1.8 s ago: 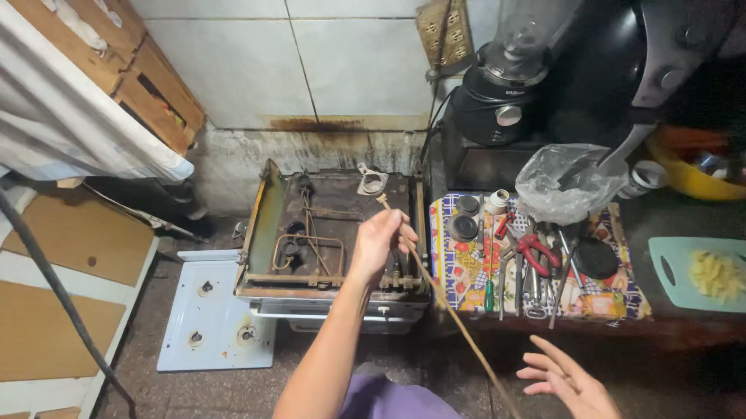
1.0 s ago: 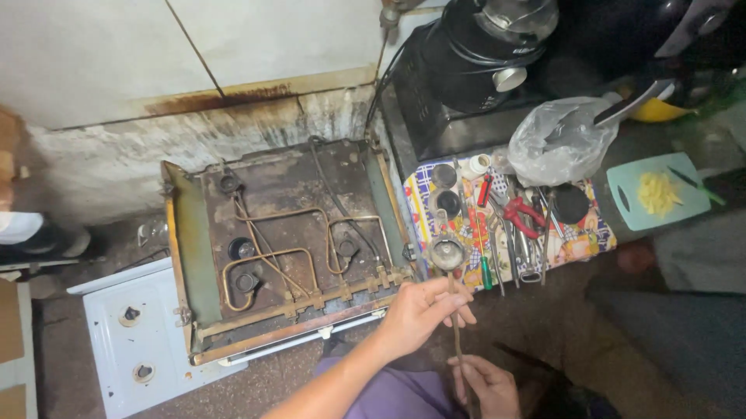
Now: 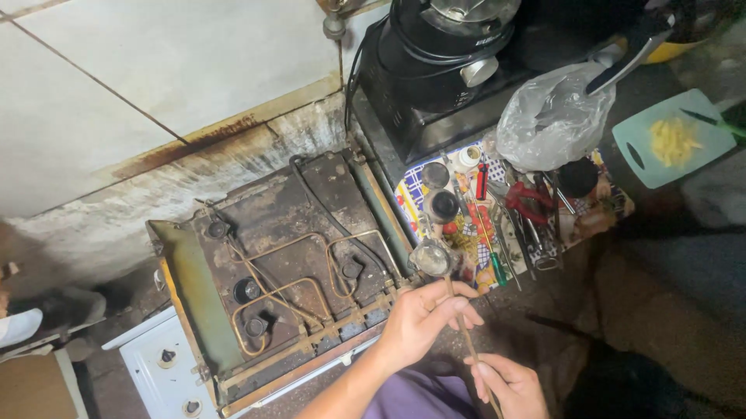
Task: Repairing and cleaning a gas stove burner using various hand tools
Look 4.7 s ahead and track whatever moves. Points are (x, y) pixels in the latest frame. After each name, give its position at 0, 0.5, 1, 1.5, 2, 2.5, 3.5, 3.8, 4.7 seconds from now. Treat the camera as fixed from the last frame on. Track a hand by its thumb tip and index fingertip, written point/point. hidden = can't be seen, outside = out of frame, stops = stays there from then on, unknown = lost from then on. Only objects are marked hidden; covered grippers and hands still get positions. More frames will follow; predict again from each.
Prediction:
burner base with long copper gas tube: (463, 329) (468, 328) (470, 332) (465, 306) (486, 316) (484, 294) (500, 290) (516, 301) (516, 301)
clear plastic bag: (555, 118) (555, 118) (555, 118) (555, 118) (555, 118) (555, 118) (555, 118) (555, 118) (523, 156)
left hand: (465, 299)/(478, 299) (472, 300)/(485, 298) (474, 308)/(488, 302) (443, 278)/(450, 273) (425, 220)/(425, 222) (482, 176)/(464, 154) (473, 169)/(466, 149) (524, 147)/(514, 153) (515, 148)/(511, 140)
right hand: (478, 365)/(465, 363) (480, 363)/(467, 358) (478, 363)/(466, 358) (484, 343)/(478, 339) (523, 343)/(520, 336) (514, 311)/(505, 311) (526, 304)/(517, 299) (580, 273)/(570, 264) (516, 131)/(516, 138)

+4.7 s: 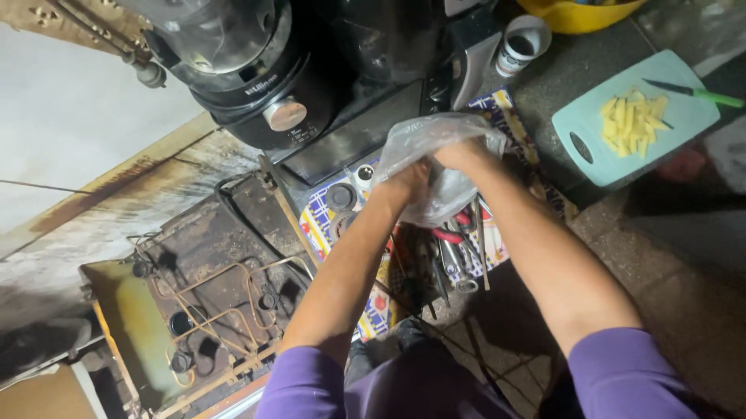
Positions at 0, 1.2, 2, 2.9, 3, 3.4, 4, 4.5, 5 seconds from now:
small translucent nozzle container: hidden (406, 362) (360, 339) (377, 317) (376, 314) (386, 311) (427, 288) (445, 294) (415, 270)
small blue container cap: hidden hidden (403, 268) (399, 246) stops
round metal burner head: (344, 226) (344, 226) (344, 226) (344, 226) (344, 226) (344, 226) (344, 226) (358, 227) (334, 214)
left hand: (423, 161)/(422, 149) (438, 354)/(428, 346) (399, 341)/(398, 323) (415, 320)/(414, 281) (414, 318)/(412, 279) (418, 317)/(416, 279) (377, 269)/(361, 238) (364, 251)/(362, 217) (338, 234)/(327, 200)
right hand: (426, 139)/(434, 143) (420, 337)/(433, 334) (400, 262)/(395, 258) (394, 284)/(378, 288) (397, 284)/(381, 287) (399, 275)/(387, 283) (442, 270)/(420, 277) (461, 278)/(437, 283) (436, 257)/(420, 259)

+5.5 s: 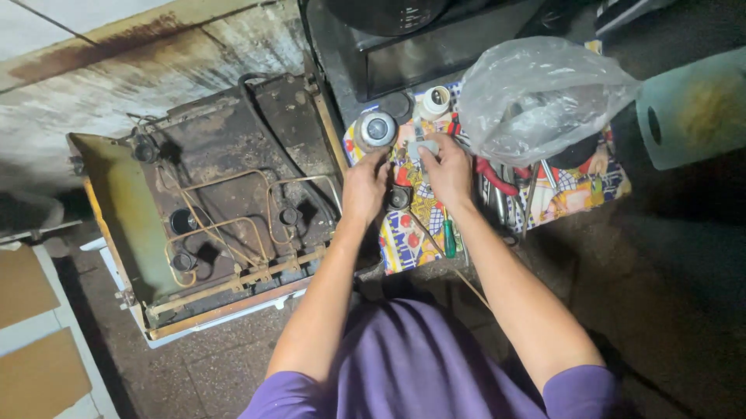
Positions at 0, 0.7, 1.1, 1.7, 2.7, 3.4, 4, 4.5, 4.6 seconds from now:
small translucent nozzle container: (423, 150) (436, 145) (437, 143) (436, 130) stops
tiny brass gas nozzle: hidden hidden hidden hidden (441, 222) (421, 246) (407, 247) (398, 245) (398, 244)
left hand: (388, 165)/(390, 151) (395, 174)/(393, 168) (395, 164)/(395, 162) (416, 156)/(419, 153) (439, 219)/(444, 217) (420, 247)/(422, 240) (406, 250)/(408, 244) (399, 246)/(402, 240) (397, 245)/(400, 241)
right hand: (421, 149)/(424, 138) (438, 157)/(454, 121) (430, 149)/(448, 134) (436, 146)/(439, 132) (441, 233)/(449, 223) (428, 248)/(432, 239) (425, 168)/(425, 163) (409, 166)/(411, 161) (411, 164)/(414, 160)

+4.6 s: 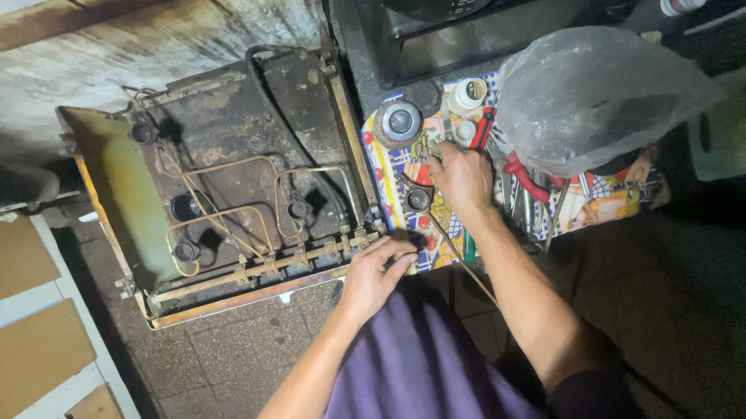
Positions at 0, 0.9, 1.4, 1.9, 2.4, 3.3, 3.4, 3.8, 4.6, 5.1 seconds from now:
tiny brass gas nozzle: (416, 255) (452, 250) (456, 286) (428, 266) (416, 257) (430, 206) (440, 212) (451, 241) (431, 308) (421, 294)
left hand: (415, 256)/(419, 251) (448, 252)/(453, 246) (455, 285)/(456, 279) (429, 267)/(432, 252) (416, 257)/(419, 248) (425, 208)/(435, 198) (437, 215)/(441, 206) (448, 239)/(451, 233) (432, 307)/(433, 306) (420, 294)/(421, 289)
right hand: (431, 161)/(434, 156) (456, 241)/(447, 243) (459, 289)/(460, 277) (454, 213)/(457, 207) (441, 148)/(438, 138) (440, 204)/(431, 202) (453, 212)/(442, 209) (455, 244)/(455, 235) (436, 304)/(439, 310) (459, 175)/(453, 159)

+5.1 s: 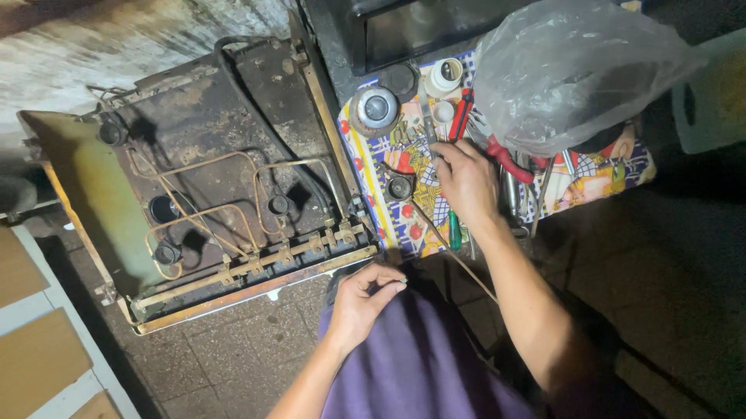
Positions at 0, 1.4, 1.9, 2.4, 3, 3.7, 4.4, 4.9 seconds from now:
clear plastic bag: (579, 74) (579, 74) (579, 74) (579, 74) (579, 74) (587, 45) (615, 42) (619, 35)
small white plastic bottle: (444, 76) (445, 74) (468, 94) (482, 139) (489, 136) (482, 92) (477, 55) (476, 58)
tiny brass gas nozzle: (403, 284) (390, 279) (391, 263) (399, 260) (401, 260) (398, 250) hidden hidden
left hand: (403, 285)/(403, 279) (389, 279)/(389, 275) (389, 266)/(388, 261) (396, 262)/(397, 257) (400, 263)/(398, 256) (398, 253)/(396, 246) (398, 189)/(398, 180) (405, 149)/(403, 143)
right hand: (438, 160)/(432, 144) (441, 89)/(462, 57) (464, 109)/(476, 85) (478, 147)/(483, 126) (481, 147)/(493, 117) (464, 85)/(459, 81) (471, 72)/(474, 32) (465, 91)/(451, 73)

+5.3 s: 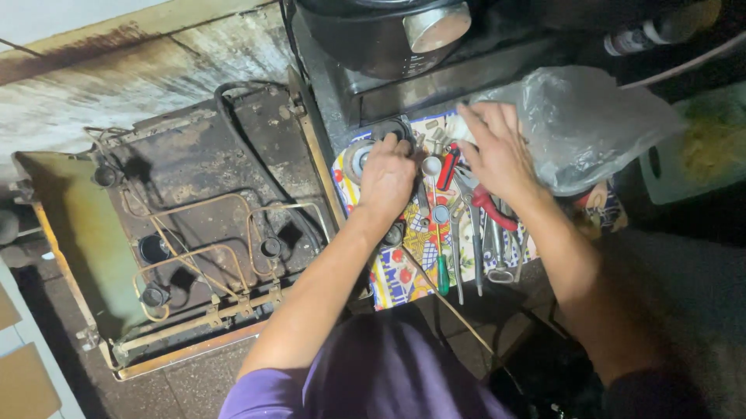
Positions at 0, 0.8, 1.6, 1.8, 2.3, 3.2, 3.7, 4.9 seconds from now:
small white plastic bottle: (463, 128) (459, 113) (462, 130) (462, 130) (462, 130) (462, 130) (462, 130) hidden
tiny brass gas nozzle: hidden hidden (429, 306) (451, 354) (467, 392) (462, 400) outside hidden
tiny brass gas nozzle: hidden hidden (443, 317) (457, 347) (470, 368) (467, 374) outside hidden
left hand: (408, 162)/(412, 165) (411, 158)/(412, 154) (442, 316)/(439, 298) (457, 349)/(452, 344) (465, 395)/(461, 388) (459, 403)/(460, 392) outside unknown
right hand: (462, 144)/(459, 109) (455, 127)/(487, 92) (442, 315)/(450, 310) (455, 345)/(464, 341) (468, 374)/(478, 365) (464, 379)/(475, 369) outside unknown

